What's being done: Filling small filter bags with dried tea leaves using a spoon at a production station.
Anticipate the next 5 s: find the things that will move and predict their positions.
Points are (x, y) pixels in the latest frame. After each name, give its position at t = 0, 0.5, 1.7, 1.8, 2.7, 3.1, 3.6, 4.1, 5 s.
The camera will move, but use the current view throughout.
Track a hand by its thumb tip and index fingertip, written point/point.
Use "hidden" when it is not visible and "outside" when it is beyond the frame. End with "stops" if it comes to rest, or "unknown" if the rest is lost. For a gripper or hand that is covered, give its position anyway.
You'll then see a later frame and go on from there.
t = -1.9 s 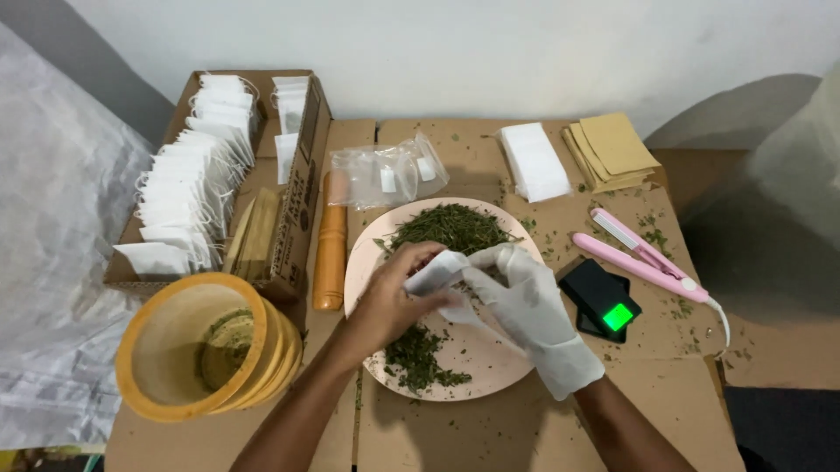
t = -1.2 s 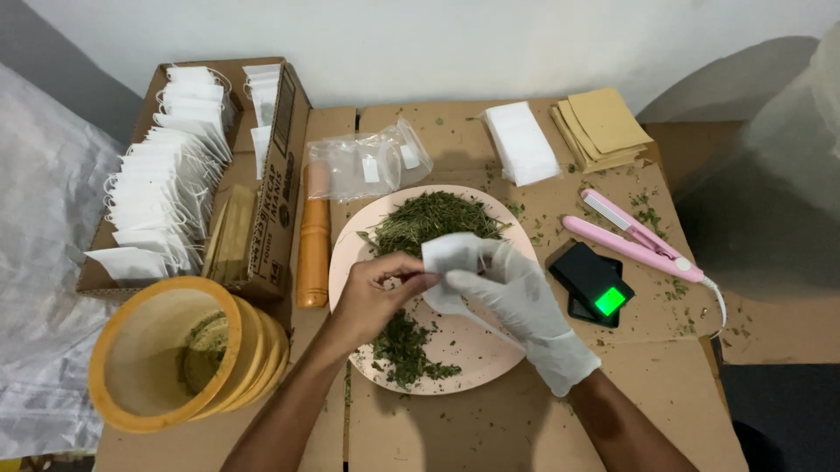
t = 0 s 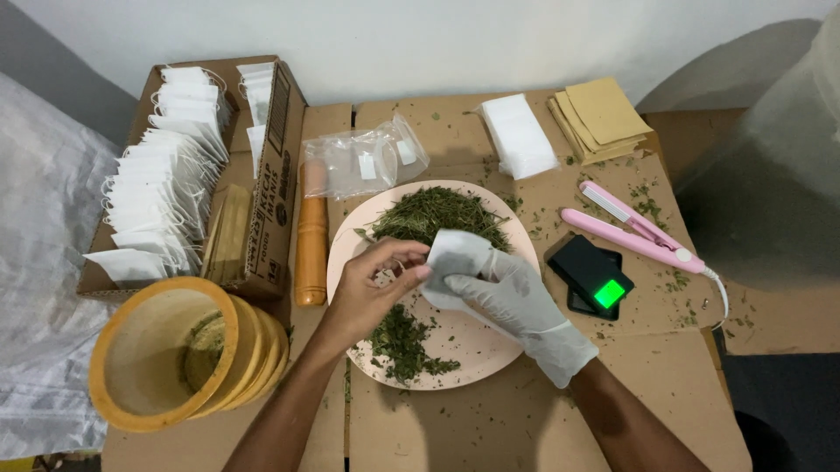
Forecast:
filled white filter bag: (454, 262) (452, 276) (443, 287) (445, 287) (441, 278) (438, 280) (441, 286) (436, 282) (448, 270)
left hand: (424, 275)/(426, 252) (431, 284)/(435, 272) (425, 284)/(433, 278) (426, 282)/(433, 277) (426, 279)/(433, 258) (420, 275)/(425, 275) (425, 286)/(423, 280) (417, 272)/(421, 270) (429, 289)/(431, 282)
right hand: (431, 266)/(445, 256) (418, 269)/(430, 258) (445, 270)/(447, 257) (453, 273)/(454, 265) (459, 276)/(462, 264) (452, 271)/(451, 260) (448, 269)/(446, 261) (446, 271)/(444, 260) (439, 290)/(442, 275)

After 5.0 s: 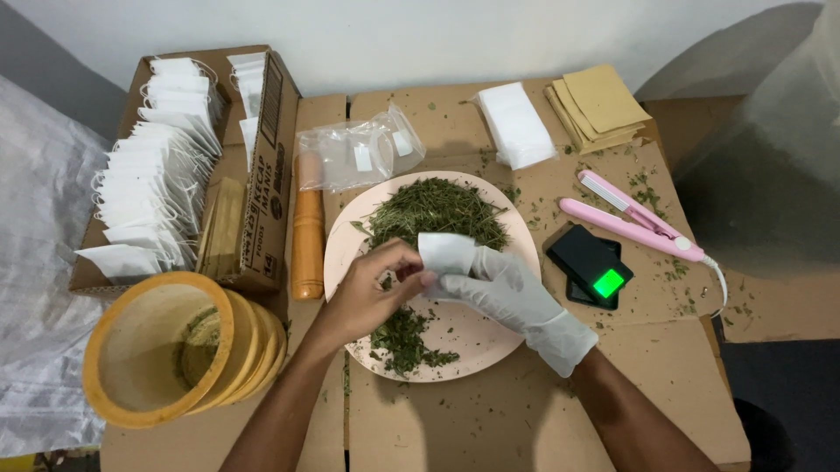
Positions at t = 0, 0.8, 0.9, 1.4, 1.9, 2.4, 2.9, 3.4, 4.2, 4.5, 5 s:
filled white filter bag: (445, 262) (439, 260) (433, 260) (427, 256) (429, 259) (425, 265) stops
left hand: (426, 282)/(428, 275) (427, 287)/(421, 281) (424, 282)/(424, 279) (422, 279)/(435, 252) (429, 282)/(425, 268) (415, 266)/(402, 272) (415, 259)/(402, 262) (407, 249)/(399, 264) (407, 256)/(406, 257) (414, 261)/(403, 258) (411, 262)/(404, 268)
right hand: (436, 283)/(439, 267) (422, 290)/(430, 271) (422, 292)/(430, 271) (449, 271)/(454, 264) (444, 280)/(445, 265) (437, 280)/(440, 260) (445, 276)/(447, 258) (445, 273)/(445, 260) (443, 274)/(441, 262) (444, 275)/(442, 262) (438, 279)/(437, 265)

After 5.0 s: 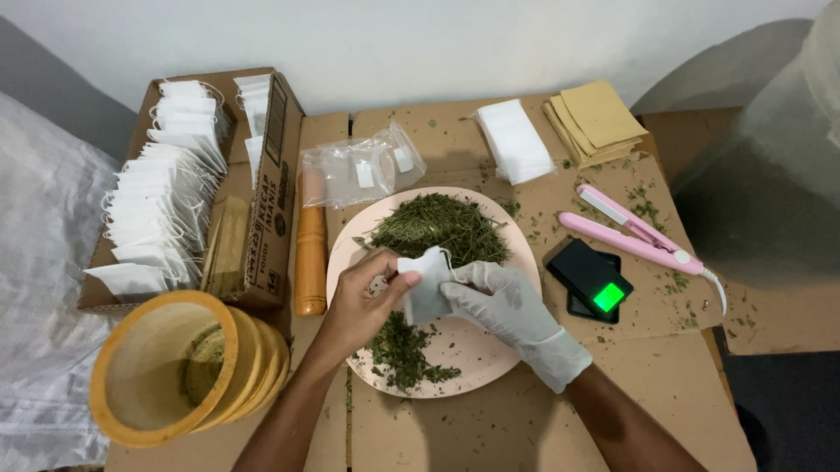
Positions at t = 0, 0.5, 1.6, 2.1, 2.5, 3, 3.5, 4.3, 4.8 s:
filled white filter bag: (427, 283) (438, 277) (594, 251) (594, 251) (594, 251) (594, 251) (599, 229) (460, 240) (425, 254)
left hand: (411, 276)/(405, 283) (423, 294)/(422, 280) (417, 282)/(426, 264) (409, 281)/(418, 259) (408, 278)/(419, 259) (410, 273)/(420, 259) (424, 268)/(431, 255) (449, 243)/(436, 255) (419, 260)/(401, 255)
right hand: (438, 293)/(438, 279) (414, 303)/(420, 282) (633, 238)/(650, 241) (653, 239)/(647, 218) (614, 242)/(626, 227) (618, 239)/(621, 237) (629, 225)/(640, 198) (434, 280)/(445, 257) (426, 270)/(430, 235)

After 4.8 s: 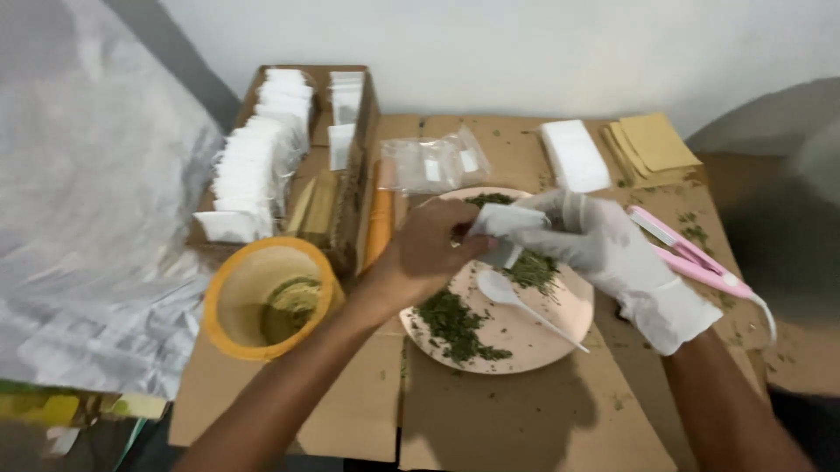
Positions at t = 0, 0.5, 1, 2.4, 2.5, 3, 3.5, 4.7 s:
filled white filter bag: (505, 232) (304, 172) (245, 216) (242, 223) (246, 223) (234, 223) stops
left hand: (493, 241)/(475, 235) (277, 208)/(280, 184) (221, 221)/(231, 212) (239, 240)/(235, 223) (233, 239)/(233, 213) (221, 222)/(239, 189) (471, 243)/(480, 212) (554, 189)/(577, 172)
right hand: (500, 249)/(504, 221) (325, 162)/(330, 148) (255, 211)/(258, 198) (251, 231)/(255, 213) (252, 236)/(258, 208) (347, 201)/(350, 182) (502, 229)/(505, 220) (579, 188)/(581, 189)

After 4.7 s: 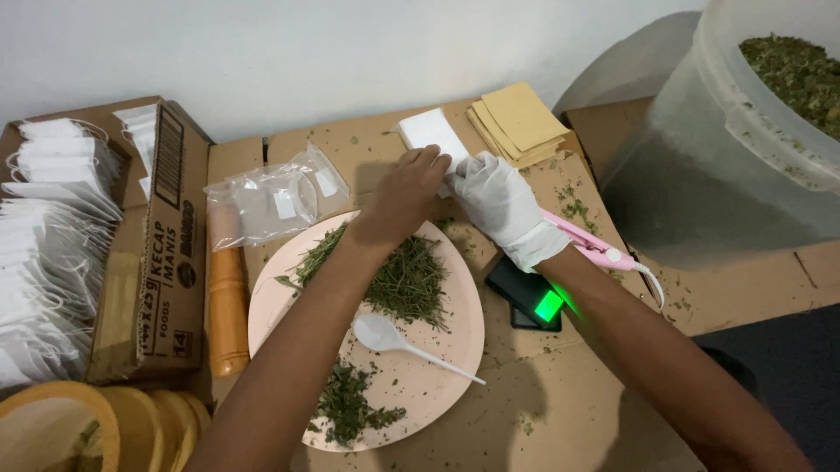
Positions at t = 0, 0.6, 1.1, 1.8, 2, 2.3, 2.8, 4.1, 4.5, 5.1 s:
empty white filter bag: (434, 144) (442, 148) (454, 223) (372, 308) (377, 314) (380, 315) (373, 321) (390, 324) (398, 326) (388, 315)
left hand: (429, 188)/(446, 166) (440, 188)/(446, 163) (453, 268)/(430, 173) (366, 294)/(369, 292) (371, 300)/(374, 298) (371, 303)/(373, 304) (365, 303)/(372, 305) (391, 316)/(399, 304) (394, 331)/(405, 298) (404, 332)/(396, 290)
right hand: (457, 179)/(459, 180) (482, 175)/(488, 174) (492, 194)/(493, 198) (401, 305)/(395, 277) (397, 308)/(392, 280) (407, 299)/(395, 291) (400, 326)/(389, 294) (372, 348)/(371, 316) (376, 349)/(371, 314) (388, 348)/(378, 309)

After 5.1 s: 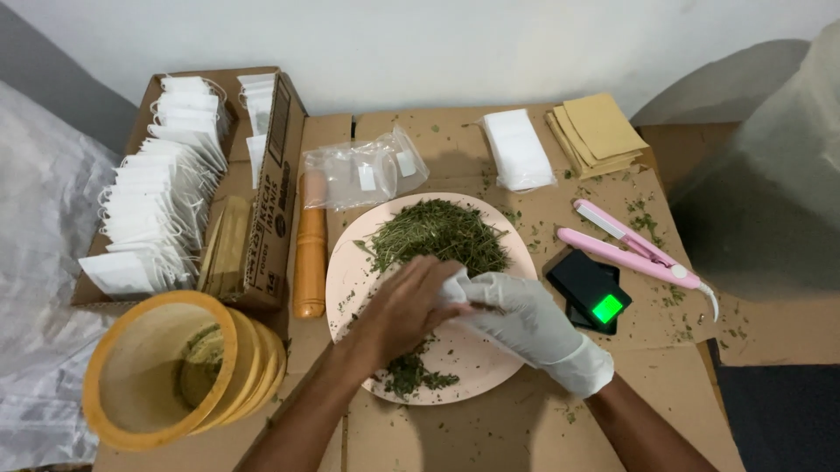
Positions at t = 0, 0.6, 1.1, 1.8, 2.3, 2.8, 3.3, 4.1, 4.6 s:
empty white filter bag: (453, 290) (388, 235) (392, 263) stops
white plastic spoon: hidden (453, 317) (468, 299) (447, 337) (484, 312) (491, 320) (470, 311) (459, 321) (460, 319)
left hand: (465, 309)/(462, 270) (410, 247)/(394, 211) (410, 277)/(399, 237) (418, 287)/(405, 242) stops
right hand: (450, 320)/(446, 282) (466, 334)/(469, 322) (456, 329)/(448, 299) (443, 327)/(444, 329) (471, 295)/(480, 303) (484, 298)/(483, 312) (461, 294)/(460, 298) (453, 304)/(454, 308) (458, 300)/(456, 306)

